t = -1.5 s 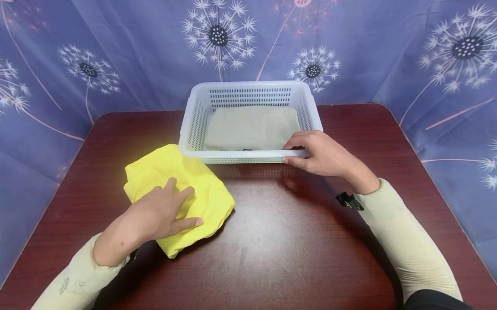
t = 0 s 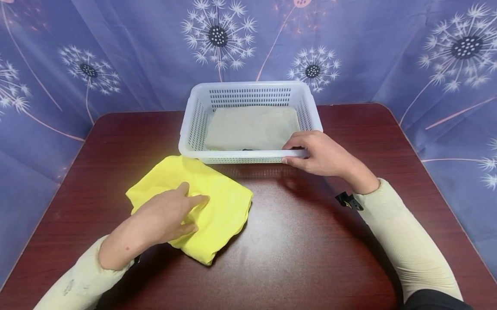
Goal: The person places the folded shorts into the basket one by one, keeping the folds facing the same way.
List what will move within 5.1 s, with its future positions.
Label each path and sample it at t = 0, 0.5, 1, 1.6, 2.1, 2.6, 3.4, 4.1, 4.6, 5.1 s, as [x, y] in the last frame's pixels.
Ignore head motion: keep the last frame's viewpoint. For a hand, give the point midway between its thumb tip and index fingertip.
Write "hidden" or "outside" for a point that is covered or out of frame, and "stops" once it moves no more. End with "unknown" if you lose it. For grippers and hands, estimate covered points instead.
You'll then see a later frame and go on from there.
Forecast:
folded yellow shorts: [190, 207] [191, 207] [194, 207] [197, 206] [197, 206] [198, 206] [199, 206] [202, 208] [203, 209] [208, 210]
left hand: [200, 219] [205, 215] [211, 214] [216, 213] [216, 212] [216, 212] [217, 212] [220, 213] [221, 214] [226, 216]

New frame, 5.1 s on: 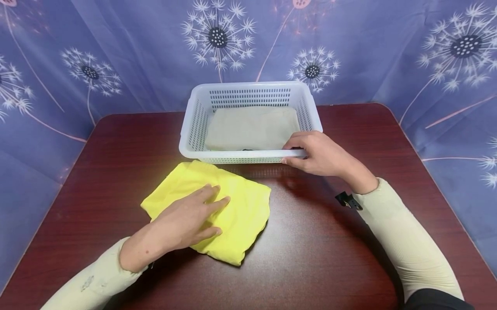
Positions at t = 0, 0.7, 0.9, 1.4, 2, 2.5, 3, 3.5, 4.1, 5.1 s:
folded yellow shorts: [208, 210] [214, 211] [216, 211] [220, 211] [222, 210] [223, 210] [224, 209] [227, 208] [229, 208] [233, 204]
left hand: [226, 215] [235, 216] [237, 215] [240, 214] [244, 212] [245, 211] [247, 210] [249, 209] stops

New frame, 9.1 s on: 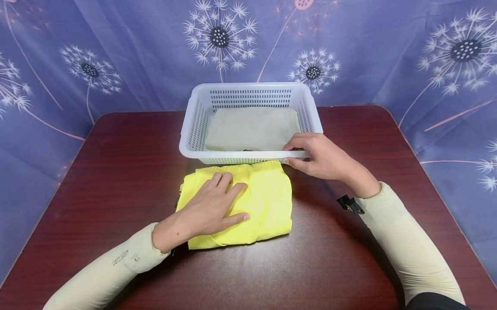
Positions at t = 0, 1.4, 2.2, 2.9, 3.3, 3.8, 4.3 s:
left hand: [249, 202] [215, 182] [203, 179] stops
right hand: [287, 159] [296, 160] [301, 170] [293, 184] [291, 183] [285, 184] [282, 180]

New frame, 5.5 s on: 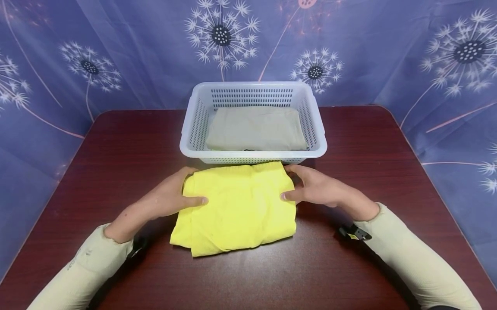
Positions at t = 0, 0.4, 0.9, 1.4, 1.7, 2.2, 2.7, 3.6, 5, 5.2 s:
folded yellow shorts: [237, 208] [237, 210] [237, 209] [238, 210] [238, 210] [237, 213] [237, 214] [240, 214] [244, 206] [244, 201]
left hand: [204, 187] [207, 189] [208, 188] [210, 189] [210, 189] [211, 191] [209, 190] [209, 189] [213, 176] [213, 174]
right hand: [283, 185] [281, 191] [281, 191] [279, 191] [279, 186] [279, 188] [280, 188] [284, 184] [291, 174] [292, 170]

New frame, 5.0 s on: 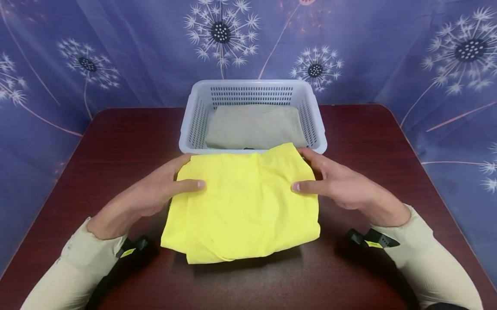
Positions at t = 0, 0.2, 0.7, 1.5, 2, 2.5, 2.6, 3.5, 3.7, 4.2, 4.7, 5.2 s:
folded yellow shorts: [243, 205] [244, 200] [245, 191] [244, 178] [245, 165] [247, 150] [247, 149] [243, 118] [243, 117] [243, 109] [244, 106] [242, 110]
left hand: [212, 175] [213, 173] [212, 164] [213, 150] [215, 137] [213, 122] [213, 120] [200, 99] [201, 97] [203, 92] stops
right hand: [291, 173] [292, 169] [290, 161] [292, 150] [295, 141] [296, 126] [296, 124] [292, 102] [292, 101] [293, 96] [292, 92] [289, 98]

